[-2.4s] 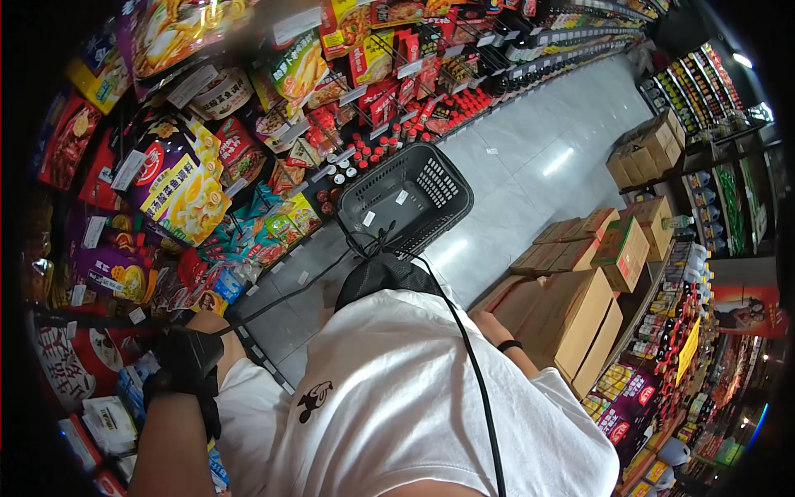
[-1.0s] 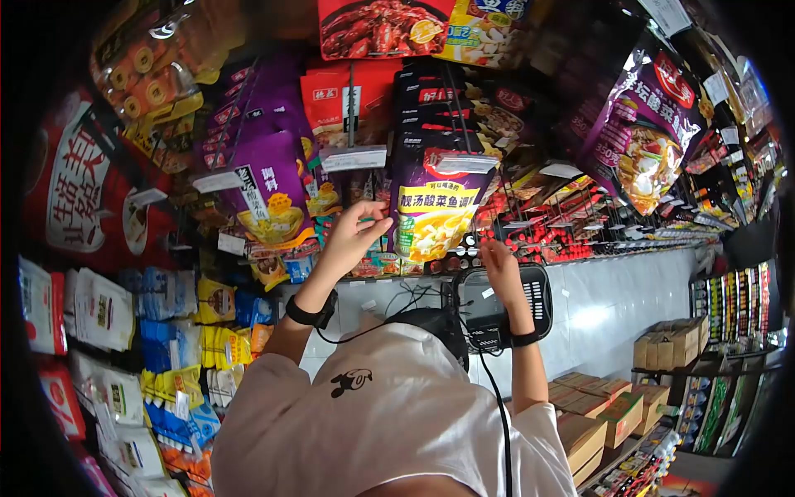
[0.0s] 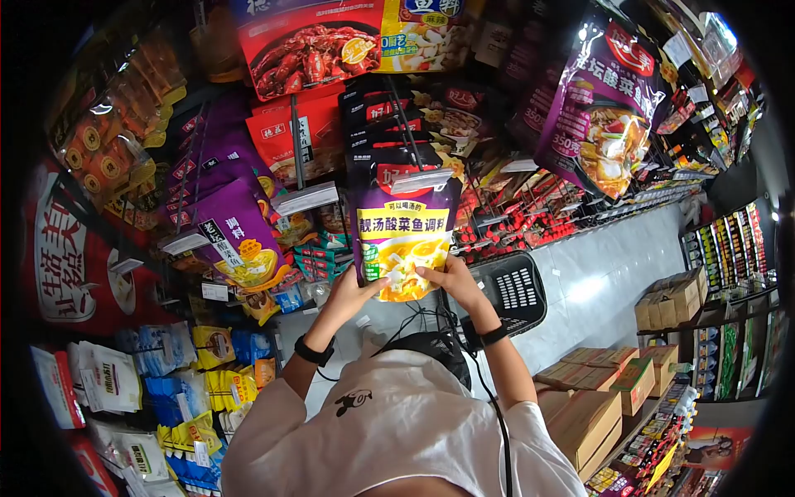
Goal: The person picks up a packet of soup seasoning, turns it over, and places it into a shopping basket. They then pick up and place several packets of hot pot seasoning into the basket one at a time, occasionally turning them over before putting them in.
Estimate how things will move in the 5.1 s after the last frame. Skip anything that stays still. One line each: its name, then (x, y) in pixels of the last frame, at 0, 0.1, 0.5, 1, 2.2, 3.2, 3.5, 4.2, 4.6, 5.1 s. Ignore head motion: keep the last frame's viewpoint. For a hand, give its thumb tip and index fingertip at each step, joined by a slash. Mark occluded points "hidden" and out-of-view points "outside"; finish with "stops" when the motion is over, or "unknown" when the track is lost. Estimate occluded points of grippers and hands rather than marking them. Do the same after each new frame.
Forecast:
purple and yellow fish soup seasoning packet: (405, 236) (406, 240) (416, 255) (451, 281) (574, 317) (535, 318) (535, 313) (516, 310) (509, 306) (503, 298)
left hand: (388, 282)/(375, 262) (387, 287)/(377, 273) (388, 314)/(384, 295) (413, 339)/(413, 316) (549, 354)/(542, 341) (516, 340)/(510, 333) (514, 334)/(511, 328) (504, 316)/(497, 317) (502, 306)/(496, 308) (496, 292)/(486, 291)
right hand: (419, 270)/(419, 262) (421, 277)/(422, 269) (433, 302)/(430, 287) (456, 334)/(457, 320) (569, 353)/(565, 349) (529, 343)/(523, 339) (534, 338)/(529, 335) (516, 327)/(511, 328) (506, 320)/(500, 324) (497, 314)/(496, 319)

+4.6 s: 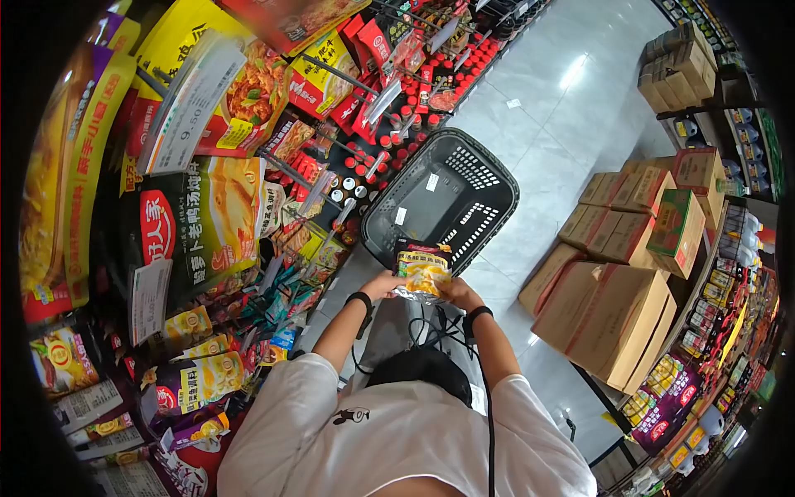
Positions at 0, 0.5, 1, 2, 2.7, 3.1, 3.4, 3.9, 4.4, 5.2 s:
purple and yellow fish soup seasoning packet: (422, 270) (423, 244) (412, 252) (431, 213) stops
black plastic shopping basket: (440, 206) (440, 206) (440, 206) (444, 208) (474, 198) (485, 193) (492, 178) (514, 136) (535, 108) (534, 103)
left hand: (411, 279)/(408, 281) (407, 248)/(398, 248) (399, 250)/(389, 251) (398, 255)/(380, 258) (453, 263)/(438, 271) (463, 255)/(440, 259) (461, 236)/(440, 236) (491, 169)/(473, 171) (527, 137)/(502, 147) (496, 102)/(483, 90)
right hand: (434, 281)/(434, 284) (434, 260)/(437, 263) (427, 262)/(430, 259) (468, 249)/(484, 246) (515, 226)/(526, 219) (525, 224)/(534, 217) (532, 208)/(541, 204) (553, 155)/(562, 155) (576, 125)/(584, 124) (577, 123)/(581, 121)

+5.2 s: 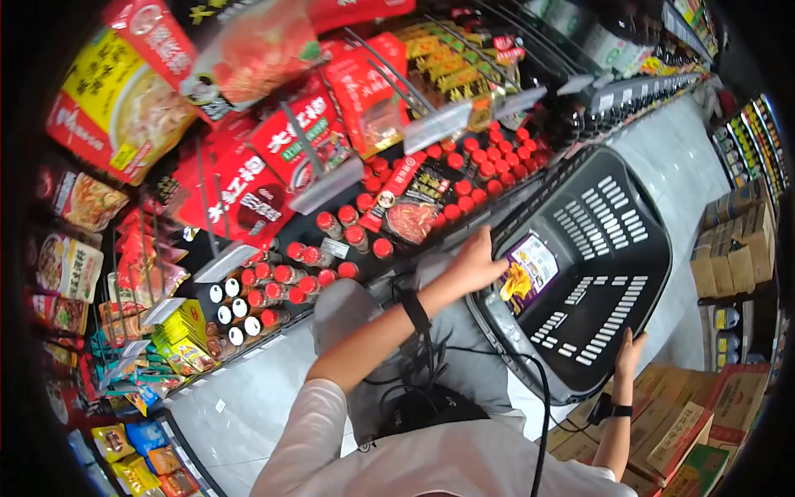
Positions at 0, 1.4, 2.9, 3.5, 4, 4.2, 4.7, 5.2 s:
black plastic shopping basket: (574, 273) (594, 262) stops
red hot pot seasoning packet with green label: (302, 137) (302, 137) (303, 161) (311, 186) (319, 193) (324, 195) (332, 217) (335, 231)
left hand: (505, 260)/(490, 225) (500, 210)/(493, 194) (287, 193)/(291, 186) (305, 211)/(303, 195) (308, 215)/(310, 200) (313, 218)/(314, 201) (312, 232)/(312, 205) (319, 255)/(319, 217)
right hand: (629, 329)/(635, 326) (264, 457)/(263, 442) (335, 186)/(337, 169) (343, 188)/(339, 177) (350, 202)/(342, 176) (354, 202)/(346, 177) (349, 211)/(339, 193) (356, 227)/(343, 205)

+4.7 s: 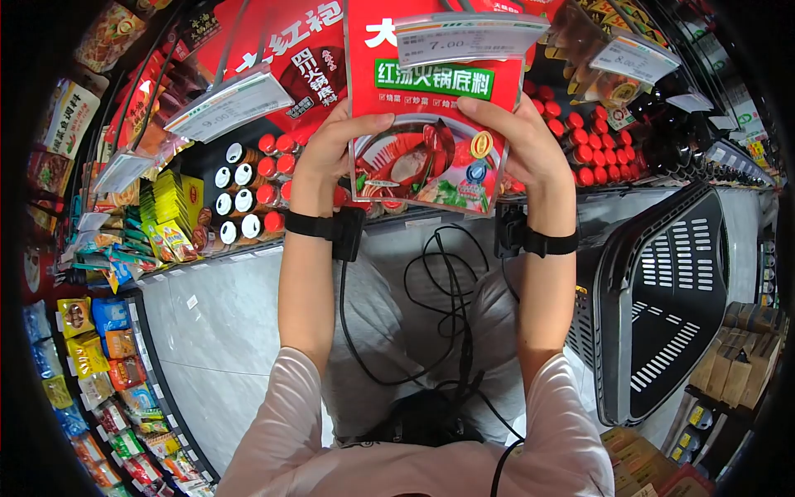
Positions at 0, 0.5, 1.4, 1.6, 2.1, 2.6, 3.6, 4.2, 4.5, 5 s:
red hot pot seasoning packet with green label: (432, 102) (434, 124) (437, 186) (436, 182) (437, 179) (435, 158) (445, 112) hidden hidden (709, 304)
left hand: (385, 117)/(397, 86) (384, 153)/(403, 103) (403, 209)/(425, 171) (406, 202)/(424, 168) (407, 201)/(425, 168) (408, 186)/(416, 154) (424, 147)/(424, 110) (598, 253)/(598, 210) unknown
right hand: (465, 104)/(452, 78) (472, 129)/(458, 92) (465, 192)/(442, 150) (460, 184)/(446, 142) (460, 184)/(447, 145) (455, 170)/(446, 140) (467, 142)/(465, 117) (669, 313)/(690, 272) unknown

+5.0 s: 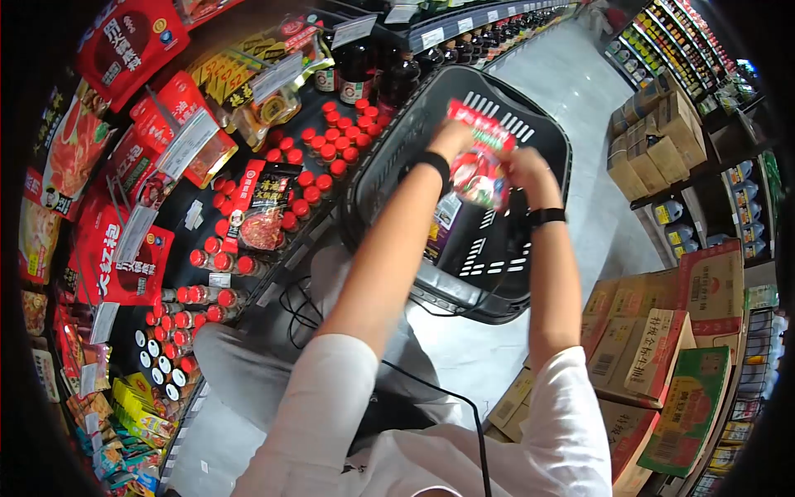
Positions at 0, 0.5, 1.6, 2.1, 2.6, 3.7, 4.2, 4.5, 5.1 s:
red hot pot seasoning packet with green label: (476, 157) (447, 224) hidden hidden hidden hidden hidden (423, 222) (423, 222)
black and red tomato hot pot seasoning packet: (67, 147) (67, 147) (67, 147) (67, 147) (67, 147) (67, 147) (67, 147) (60, 136) (72, 123)
left hand: (463, 142)/(457, 137) (438, 192)/(437, 191) (225, 146)/(225, 132) (185, 301)/(186, 294) (178, 312)/(180, 303) (148, 328)/(148, 319) (48, 313)/(49, 292) unknown
right hand: (494, 149)/(496, 155) (457, 214)/(459, 219) (265, 115)/(276, 113) (279, 241)/(288, 236) (365, 306)/(370, 304) (194, 360)/(189, 354) (69, 331)/(65, 319) unknown

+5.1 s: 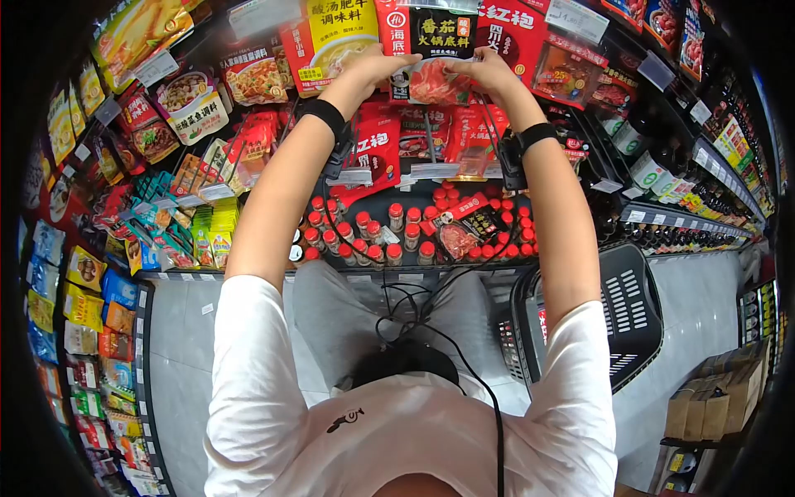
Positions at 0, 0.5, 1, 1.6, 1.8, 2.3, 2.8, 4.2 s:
black and red tomato hot pot seasoning packet: (429, 52) (434, 53) (435, 67) (445, 87) (455, 128) (508, 202) (668, 243) (551, 326)
left hand: (419, 57)/(407, 55) (422, 55)/(410, 50) (415, 62)/(403, 59) (424, 87)/(410, 78) (435, 142)/(425, 123) (483, 214)/(477, 199) (661, 225)/(654, 210) (585, 309)/(573, 304)
right hand: (447, 63)/(467, 53) (448, 59)/(452, 49) (449, 71)/(451, 61) (462, 101)/(463, 84) (475, 155)/(475, 132) (523, 232)/(525, 207) (680, 261)/(678, 250) (553, 325)/(553, 329)

